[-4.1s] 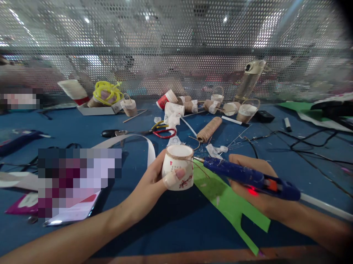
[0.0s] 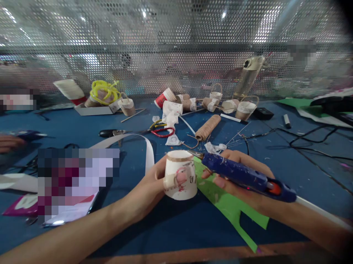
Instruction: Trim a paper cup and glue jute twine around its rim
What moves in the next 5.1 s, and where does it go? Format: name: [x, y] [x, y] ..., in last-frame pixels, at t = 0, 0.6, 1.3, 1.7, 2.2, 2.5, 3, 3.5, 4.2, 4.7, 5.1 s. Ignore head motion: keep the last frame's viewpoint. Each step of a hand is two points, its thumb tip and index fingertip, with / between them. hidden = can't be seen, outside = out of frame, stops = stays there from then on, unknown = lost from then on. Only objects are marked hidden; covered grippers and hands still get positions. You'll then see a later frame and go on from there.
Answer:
white printed paper cup: [180, 175] [179, 172] [177, 170] [177, 168] [176, 168] [178, 169] [177, 169] [176, 170] [177, 170] [184, 178] [184, 177]
blue hot glue gun: [246, 176] [248, 179] [248, 188] [247, 187] [245, 183] [247, 186] [244, 168] [240, 160] [238, 158] [234, 169] [246, 164]
left hand: [186, 172]/[193, 158] [185, 172]/[190, 153] [189, 173]/[187, 156] [190, 171]/[185, 153] [189, 171]/[184, 154] [191, 172]/[187, 155] [184, 171]/[186, 153] [184, 167]/[188, 152] [184, 167]/[188, 155] [190, 174]/[193, 159] [191, 176]/[193, 161]
right hand: [215, 181]/[228, 182] [221, 179]/[237, 185] [225, 185]/[239, 189] [225, 185]/[239, 188] [225, 185]/[240, 187] [225, 186]/[240, 188] [221, 177]/[231, 181] [219, 173]/[239, 186] [219, 171]/[230, 175] [205, 189]/[209, 168] [211, 175]/[217, 167]

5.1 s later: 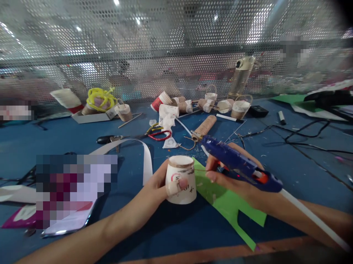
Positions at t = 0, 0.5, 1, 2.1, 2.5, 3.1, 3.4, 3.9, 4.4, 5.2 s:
white printed paper cup: [181, 180] [183, 183] [186, 187] [176, 177] [185, 196] [183, 195] [175, 174] [172, 170] [174, 176] [173, 175]
blue hot glue gun: [239, 163] [229, 154] [226, 155] [227, 157] [224, 152] [259, 137] [308, 128] [247, 166] [252, 179] [251, 180]
roll of jute twine: [205, 128] [205, 128] [205, 128] [205, 128] [205, 128] [198, 132] [198, 135] stops
left hand: [187, 178]/[189, 163] [190, 184]/[192, 167] [191, 191]/[193, 172] [179, 172]/[190, 161] [189, 207]/[200, 187] [185, 202]/[199, 180] [177, 171]/[187, 156] [170, 166]/[180, 154] [174, 177]/[180, 157] [176, 178]/[177, 157]
right hand: [206, 176]/[212, 167] [203, 168]/[210, 171] [202, 172]/[209, 176] [205, 168]/[205, 160] [204, 162]/[206, 152] [223, 143]/[227, 143] [246, 140]/[262, 143] [220, 164]/[234, 172] [226, 180]/[241, 184] [230, 181]/[244, 184]

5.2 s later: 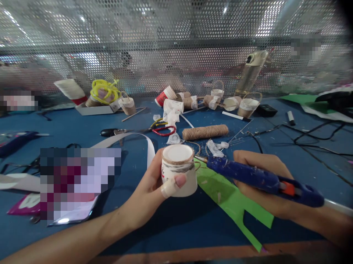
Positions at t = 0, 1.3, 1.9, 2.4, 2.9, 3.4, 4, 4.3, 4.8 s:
white printed paper cup: [179, 171] [180, 173] [179, 173] [180, 174] [187, 175] [190, 176] [190, 181] [191, 183] [192, 184]
blue hot glue gun: [260, 180] [259, 176] [259, 178] [252, 168] [252, 168] [247, 170] [253, 163] [250, 162] [244, 157]
left hand: [183, 174]/[184, 152] [178, 170]/[187, 158] [178, 169]/[186, 155] [177, 167]/[189, 153] [190, 173]/[193, 157] [199, 176]/[195, 160] [198, 179]/[200, 164] [195, 178]/[202, 163] [196, 177]/[204, 164]
right hand: [237, 180]/[253, 184] [235, 177]/[243, 182] [235, 179]/[245, 184] [230, 175]/[240, 179] [216, 180]/[223, 165] [212, 175]/[219, 168] [215, 165]/[221, 163] [213, 166]/[220, 163] [210, 166]/[217, 163]

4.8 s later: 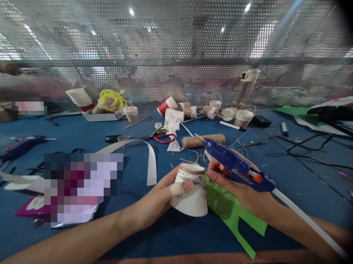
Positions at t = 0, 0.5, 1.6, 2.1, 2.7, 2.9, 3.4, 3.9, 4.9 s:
white printed paper cup: [190, 190] [189, 189] [182, 181] [178, 177] stops
blue hot glue gun: [238, 165] [233, 162] [243, 182] [244, 186] [246, 190] [246, 189] [245, 186] [244, 185] [244, 182]
left hand: [194, 183]/[202, 171] [193, 183]/[200, 171] [184, 171]/[193, 164] [181, 172]/[185, 160] [185, 173]/[183, 158] [182, 173]/[183, 158] [178, 172]/[182, 158] stops
right hand: [207, 172]/[213, 170] [206, 171]/[212, 170] [214, 187]/[225, 185] unknown

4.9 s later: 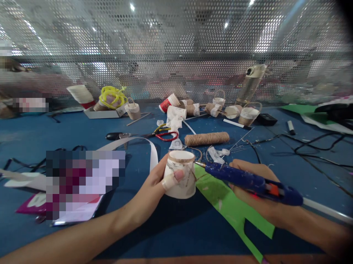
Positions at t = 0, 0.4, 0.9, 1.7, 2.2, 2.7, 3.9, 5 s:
white printed paper cup: [180, 175] [180, 174] [191, 178] [190, 179] [192, 183] [194, 185] [195, 183] [181, 173]
blue hot glue gun: [251, 182] [244, 172] [239, 172] [249, 170] [241, 162] [241, 162] [243, 167] [252, 185]
left hand: [181, 169]/[187, 158] [183, 166]/[190, 157] [196, 172]/[196, 162] [200, 177]/[196, 166] [200, 182]/[198, 168] [200, 183]/[200, 170] [195, 172]/[203, 163] [182, 168]/[188, 155]
right hand: [232, 186]/[244, 190] [228, 181]/[239, 185] [210, 189]/[217, 174] [216, 176]/[223, 172] [214, 175]/[220, 171] [212, 174]/[221, 172] [214, 173]/[221, 170] [228, 185]/[244, 190]

